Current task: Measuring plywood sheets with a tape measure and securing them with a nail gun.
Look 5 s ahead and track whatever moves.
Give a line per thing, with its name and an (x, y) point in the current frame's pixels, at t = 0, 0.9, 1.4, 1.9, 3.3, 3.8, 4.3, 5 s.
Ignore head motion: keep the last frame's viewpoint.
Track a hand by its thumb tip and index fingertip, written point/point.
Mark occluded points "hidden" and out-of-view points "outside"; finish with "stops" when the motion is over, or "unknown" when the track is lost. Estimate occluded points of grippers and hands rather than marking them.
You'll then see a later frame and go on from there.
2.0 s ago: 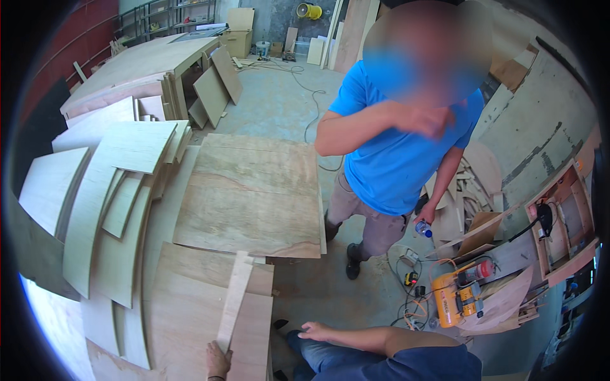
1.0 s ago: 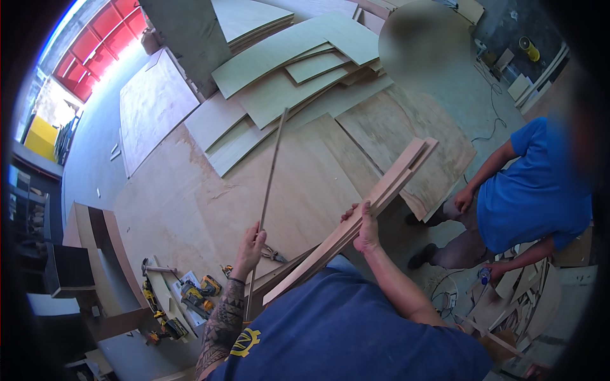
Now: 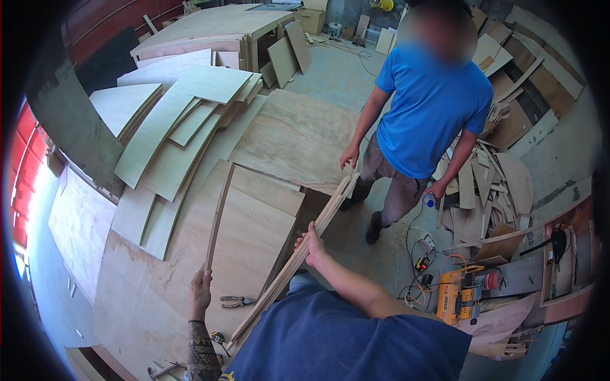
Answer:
bundle of plywood strips: (300, 252) (294, 262) (265, 242) (196, 262) (209, 282) stops
short plywood strip: (211, 252) (232, 263) hidden hidden hidden hidden hidden hidden
left hand: (208, 271)/(207, 264) (233, 289)/(228, 281) (272, 288)/(252, 269) (243, 309)/(230, 309) (277, 314)/(273, 317) (285, 218)/(283, 209) (317, 211)/(314, 208) (288, 185)/(285, 189)
right hand: (313, 221)/(304, 235) (307, 226)/(299, 242) (278, 222)/(261, 235) (235, 244)/(240, 231) (498, 182)/(448, 238) (398, 251)/(396, 260) (401, 254)/(396, 259) (511, 119)/(486, 110)

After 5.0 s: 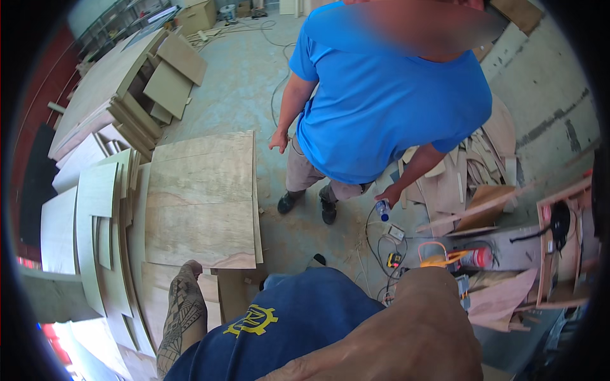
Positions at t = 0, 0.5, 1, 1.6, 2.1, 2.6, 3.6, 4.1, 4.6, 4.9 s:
left hand: (199, 276)/(199, 280) (276, 259)/(276, 254) (245, 211)/(243, 212) (299, 226)/(296, 228) (296, 239)/(294, 242) (269, 253)/(267, 254) (254, 252)/(254, 252) (250, 237)/(250, 238) (254, 166)/(253, 169) (256, 151)/(255, 154)
right hand: outside (361, 189)/(310, 164) (346, 183)/(344, 183) (391, 116)/(387, 125) unknown

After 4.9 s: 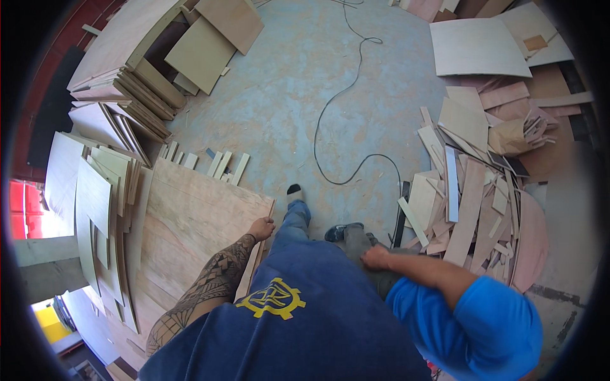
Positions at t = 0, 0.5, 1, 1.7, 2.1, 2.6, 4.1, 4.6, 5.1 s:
left hand: (274, 226)/(274, 223) (261, 161)/(260, 164) (244, 173)/(244, 178) (274, 137)/(274, 142) (258, 169)/(262, 172) (249, 165)/(252, 170) (259, 144)/(262, 148) (238, 148)/(242, 152) (234, 153)/(246, 165)
right hand: (366, 263)/(366, 260) (380, 227)/(381, 225) (380, 125)/(380, 127) (291, 38)/(294, 41) (252, 73)/(253, 77) (225, 69)/(230, 70) (229, 102)/(225, 101) (232, 99)/(221, 98) (231, 96)/(222, 96)

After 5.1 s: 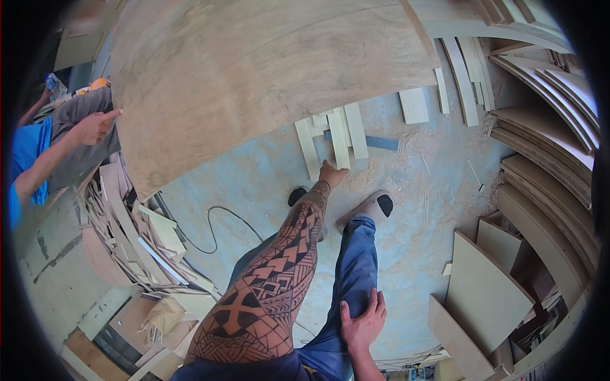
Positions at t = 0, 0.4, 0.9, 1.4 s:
long pale plywood strip: (338, 133) (323, 128) (321, 170) (349, 175)
left hand: (348, 171)/(323, 161) (357, 165)/(347, 162) (355, 259)/(351, 259) (362, 308)/(360, 292)
right hand: (345, 305)/(377, 291) (347, 304)/(377, 289) (384, 279)/(398, 272) (367, 271)/(370, 266)

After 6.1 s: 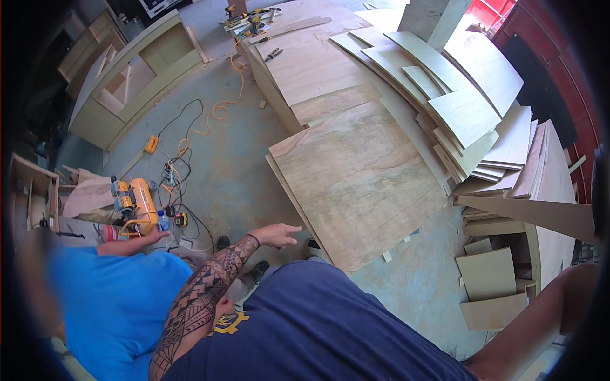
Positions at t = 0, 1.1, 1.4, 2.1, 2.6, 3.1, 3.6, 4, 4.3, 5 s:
long pale plywood strip: hidden hidden (433, 146) (293, 79) (304, 117) (326, 128) (324, 126) (323, 113) (320, 110) (296, 116)
left hand: (294, 240)/(298, 229) (220, 149)/(221, 150) (245, 97)/(249, 76) (229, 73)/(240, 58) (245, 64)/(247, 61) (261, 63)/(265, 62) (266, 73)/(272, 73) (273, 69)/(275, 70) (269, 61)/(270, 62) (267, 69)/(276, 68)

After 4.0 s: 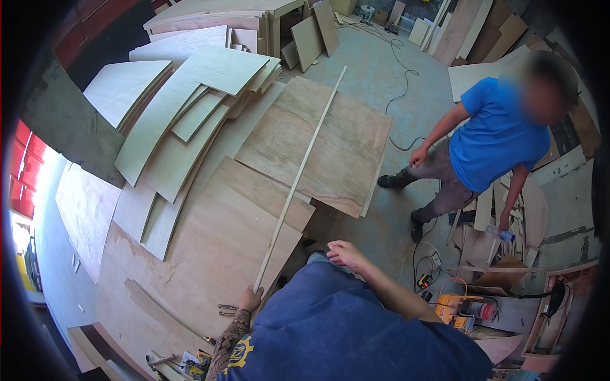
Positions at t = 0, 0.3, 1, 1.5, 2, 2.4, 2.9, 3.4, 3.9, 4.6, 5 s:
long pale plywood strip: (292, 192) (294, 193) (311, 215) (317, 226) (323, 233) (321, 237) (321, 239) (318, 236) (302, 217) (299, 226) (295, 229)
pliers: (228, 311) (228, 311) (228, 311) (228, 311) (229, 308) (191, 336) stops
left hand: (263, 288)/(256, 290) (261, 296)/(256, 298) (280, 285)/(266, 280) (260, 310)/(252, 314) (246, 306)/(239, 314) (205, 338)/(196, 343) (232, 337)/(231, 349) (225, 341)/(232, 342) (221, 342)/(229, 343) (229, 341)/(234, 343) (237, 327)/(243, 332)
right hand: (329, 245)/(327, 244) (314, 234)/(315, 238) (303, 220)/(305, 220) (318, 222)/(318, 224) (322, 218)/(322, 220) (320, 219)/(322, 218) (318, 224)/(320, 225) (314, 229)/(316, 228) (294, 223)/(303, 216) (296, 222)/(301, 219) (301, 197)/(306, 188)

